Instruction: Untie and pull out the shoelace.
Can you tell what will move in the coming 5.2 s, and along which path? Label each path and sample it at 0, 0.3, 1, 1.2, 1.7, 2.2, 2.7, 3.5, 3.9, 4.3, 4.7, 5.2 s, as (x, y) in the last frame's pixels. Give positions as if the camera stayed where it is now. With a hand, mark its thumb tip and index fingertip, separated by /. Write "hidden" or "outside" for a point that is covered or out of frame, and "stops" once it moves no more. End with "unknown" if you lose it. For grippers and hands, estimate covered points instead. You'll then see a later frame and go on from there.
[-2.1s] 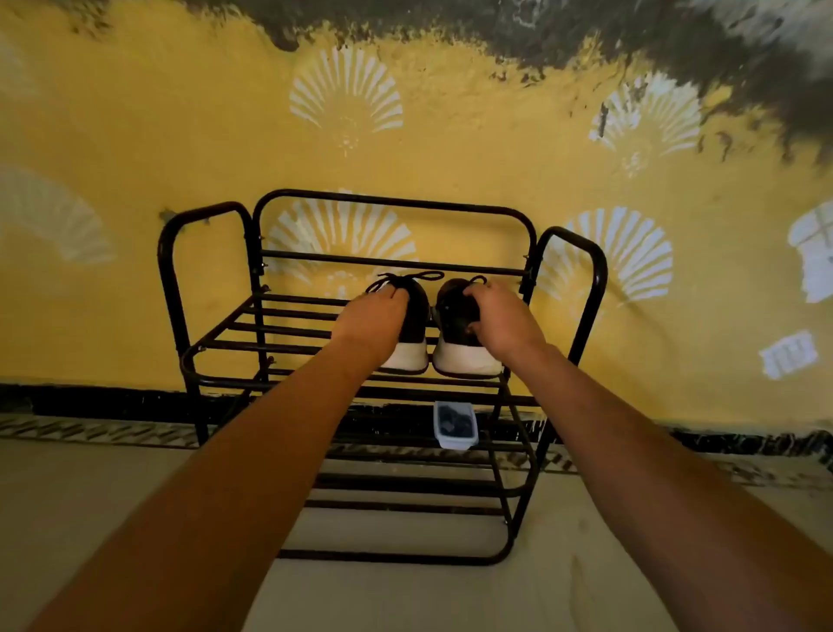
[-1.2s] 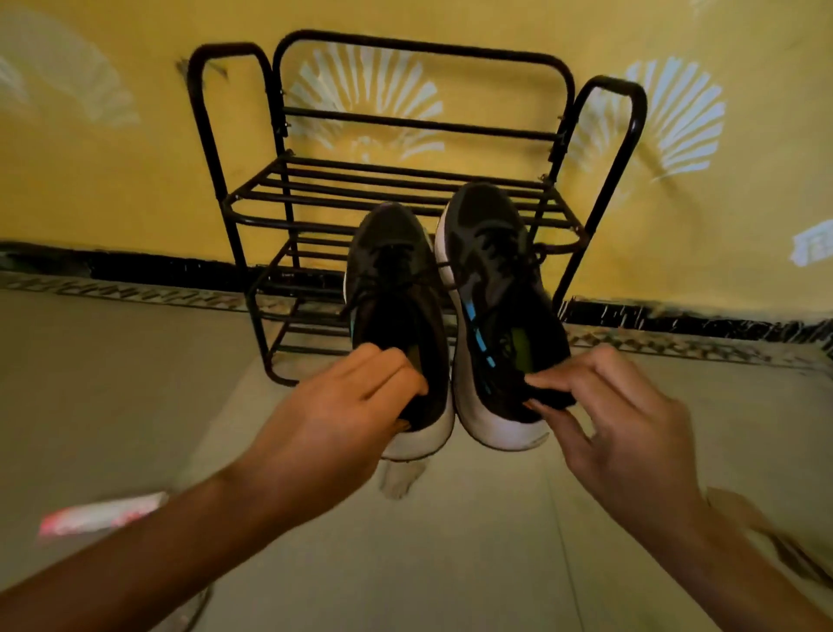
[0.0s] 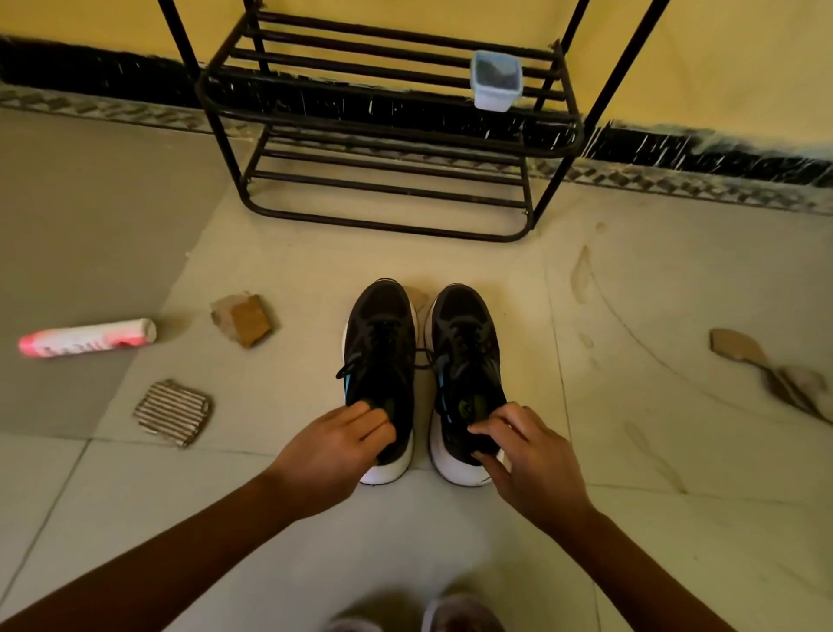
black shoelace: (458, 349) (462, 352) (471, 359) (471, 359) (483, 364) (460, 339) (468, 355) (477, 359) (483, 363) (479, 363) stops
left hand: (370, 463)/(389, 440) (360, 469)/(383, 441) (419, 373)/(411, 364) (478, 334)/(466, 328) (485, 358)/(482, 355) (449, 288)/(454, 294) (455, 360)/(446, 346) (463, 364)/(480, 347) (482, 354)/(481, 353) (470, 355)/(476, 362) (479, 356)/(492, 346) (474, 365)/(479, 363)
right hand: (478, 461)/(475, 433) (469, 447)/(476, 425) (488, 380)/(496, 361) (482, 386)/(493, 359) (488, 387)/(492, 358) (491, 385)/(493, 357) (474, 381)/(486, 349) (486, 365)/(484, 352) (487, 368)/(488, 357) (483, 365)/(483, 363) (485, 379)/(486, 373) (481, 389)/(488, 385)

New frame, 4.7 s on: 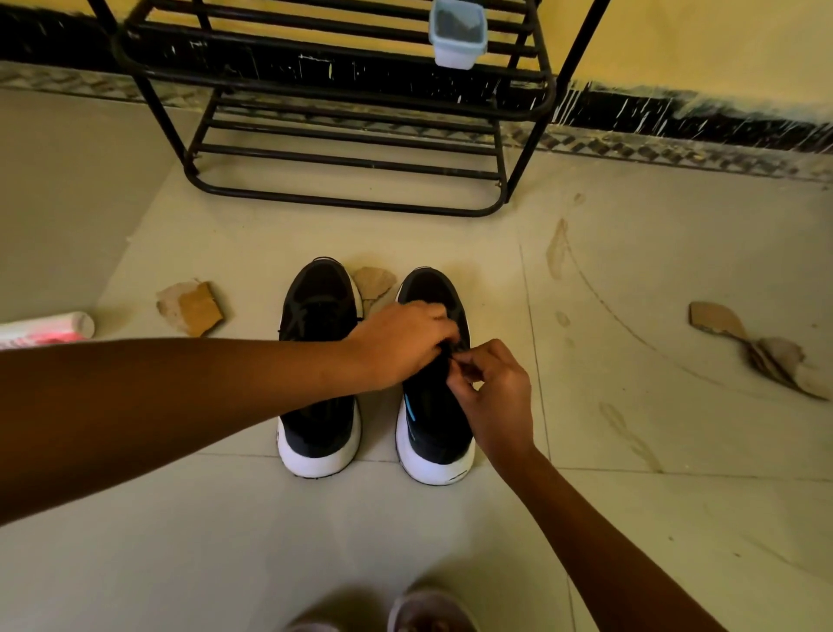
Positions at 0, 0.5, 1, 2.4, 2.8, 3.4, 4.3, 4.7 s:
black shoelace: (450, 352) (443, 353) (395, 352) (449, 350) (475, 343) (496, 345) (455, 358) (454, 358)
left hand: (443, 340)/(458, 329) (438, 350)/(443, 348) (383, 331)/(381, 334) (419, 383)/(401, 399) (419, 383)/(405, 403) (421, 384)/(405, 403) (434, 349)/(425, 348) (431, 354)/(425, 366)
right hand: (452, 364)/(453, 358) (448, 375)/(455, 371) (442, 379)/(459, 356) (466, 339)/(461, 352) (489, 350)/(488, 320) (509, 325)/(521, 326) (450, 399)/(469, 370) (457, 398)/(470, 371)

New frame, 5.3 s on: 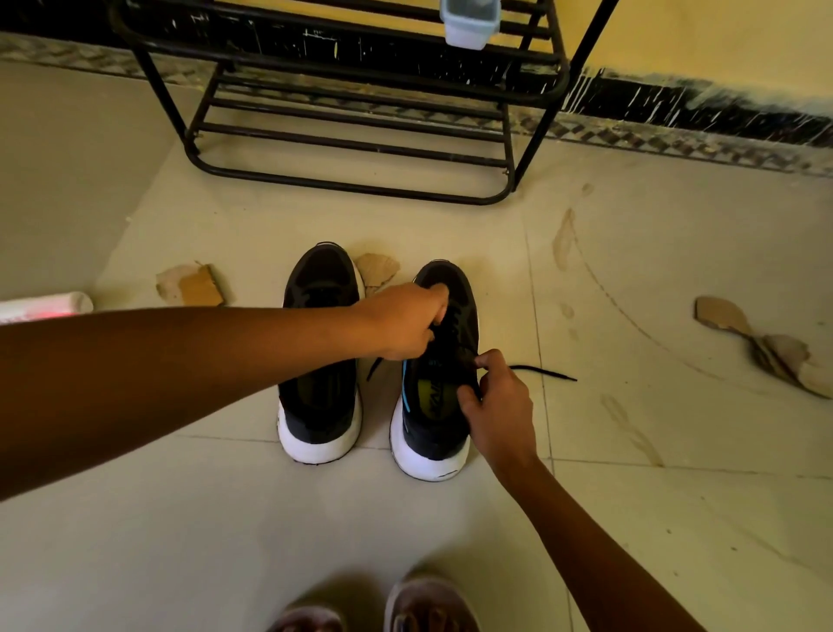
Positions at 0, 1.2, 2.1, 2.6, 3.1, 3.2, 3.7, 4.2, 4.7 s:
black shoelace: (450, 334) (422, 326) (412, 307) (436, 321) (437, 321) (437, 323) (440, 319) (436, 324) (442, 327)
left hand: (429, 329)/(435, 314) (409, 299)/(409, 293) (380, 262)/(394, 261) (423, 378)/(399, 397) (407, 388)/(399, 393) (408, 379)/(399, 386) (405, 373)/(397, 379) stops
right hand: (464, 381)/(472, 359) (467, 384)/(471, 366) (462, 384)/(470, 366) (457, 342)/(455, 324) (453, 344)/(462, 323) (450, 344)/(463, 321) (465, 327)/(474, 309) (441, 333)/(458, 315) (453, 327)/(457, 338)

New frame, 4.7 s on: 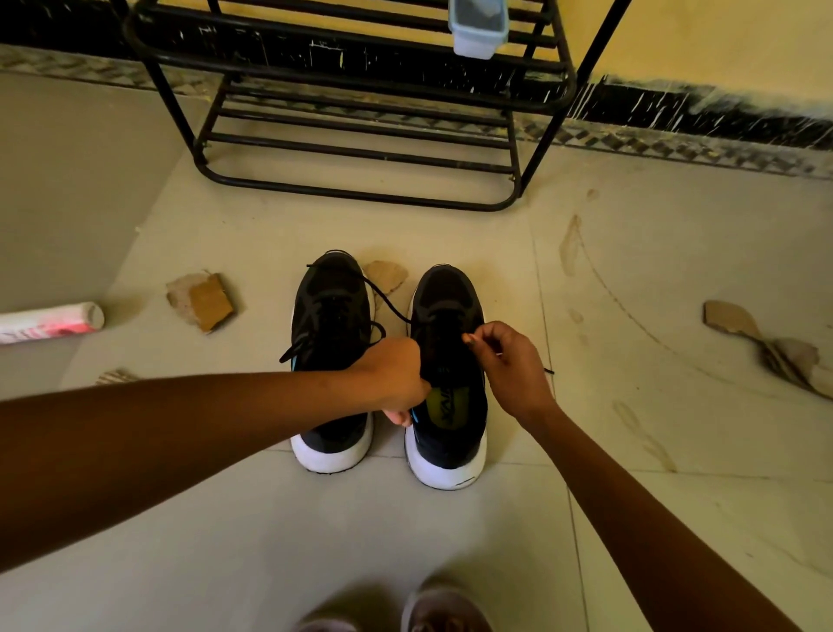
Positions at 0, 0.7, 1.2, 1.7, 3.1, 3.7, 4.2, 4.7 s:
black sneaker with white sole: (446, 375) (446, 381) (447, 390) stops
black shoelace: (454, 335) (460, 339) (468, 341) (496, 341) (516, 344) (524, 341) (475, 348) (496, 346)
left hand: (420, 380)/(414, 388) (413, 395)/(406, 407) (414, 395)/(407, 402) (424, 385)/(415, 391) (426, 397)/(420, 400) (422, 401)/(413, 399) (419, 401)/(412, 399) (449, 372)/(415, 402)
right hand: (465, 334)/(469, 345) (483, 333)/(502, 329) (485, 359)/(483, 333) (531, 341)/(514, 315) (543, 308)/(552, 313) (557, 304)/(579, 310) (484, 366)/(478, 353) (505, 361)/(503, 346)

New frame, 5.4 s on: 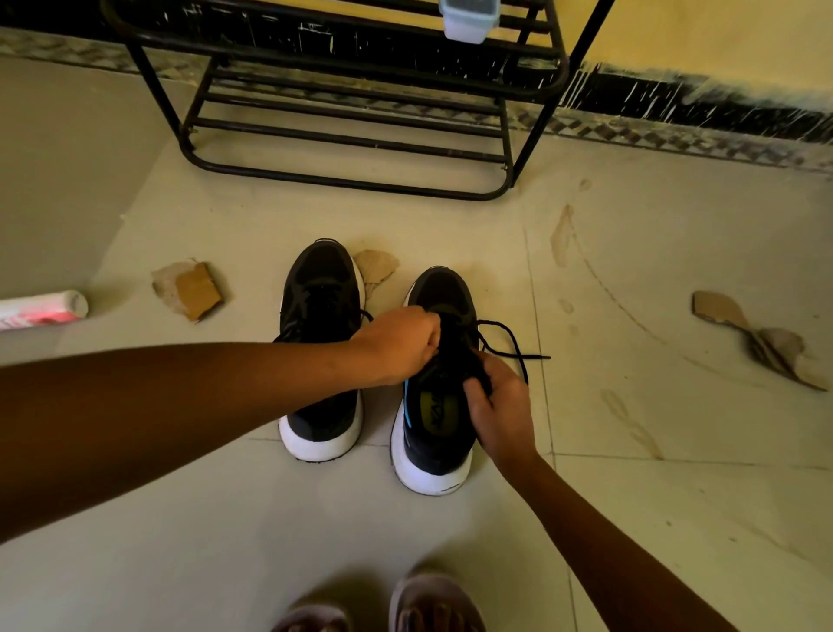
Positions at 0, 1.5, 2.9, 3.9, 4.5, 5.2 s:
black shoelace: (469, 332) (462, 334) (447, 325) (417, 308) (441, 325) (445, 329)
left hand: (437, 342)/(433, 341) (429, 317)/(437, 323) (434, 296)/(441, 272) (409, 307)/(403, 273) (420, 357)/(407, 374) (413, 355)/(405, 372)
right hand: (469, 374)/(459, 352) (470, 375)/(463, 348) (466, 366)/(464, 347) (472, 337)/(471, 322) (466, 352)/(463, 341) (457, 321)/(451, 324)

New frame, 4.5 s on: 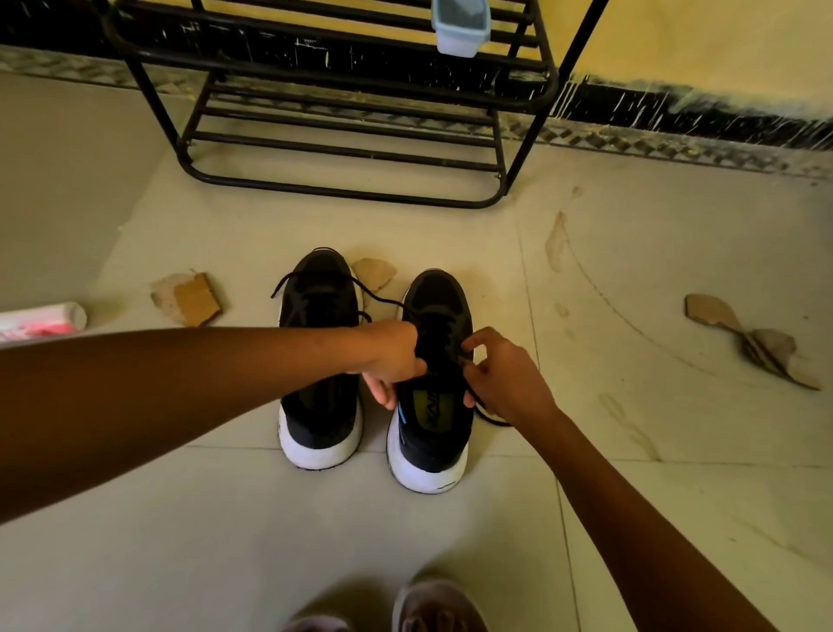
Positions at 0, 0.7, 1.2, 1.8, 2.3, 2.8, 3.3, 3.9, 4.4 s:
black shoelace: (439, 331) (444, 335) (483, 330) (504, 333) (509, 322) (446, 336) (435, 332) (439, 325) (405, 306)
left hand: (419, 363)/(407, 380) (412, 361)/(404, 378) (410, 363)/(399, 381) (406, 365)/(405, 377) (405, 364)/(397, 382) (416, 303)/(394, 324) (402, 322)/(400, 329) (435, 301)/(423, 299) (434, 232)/(409, 243)
right hand: (465, 357)/(461, 346) (455, 327)/(449, 329) (500, 332)/(495, 306) (525, 306)/(554, 313) (552, 271)/(574, 305) (425, 379)/(450, 347) (441, 380)/(451, 333) (444, 373)/(452, 335) (446, 373)/(455, 336)

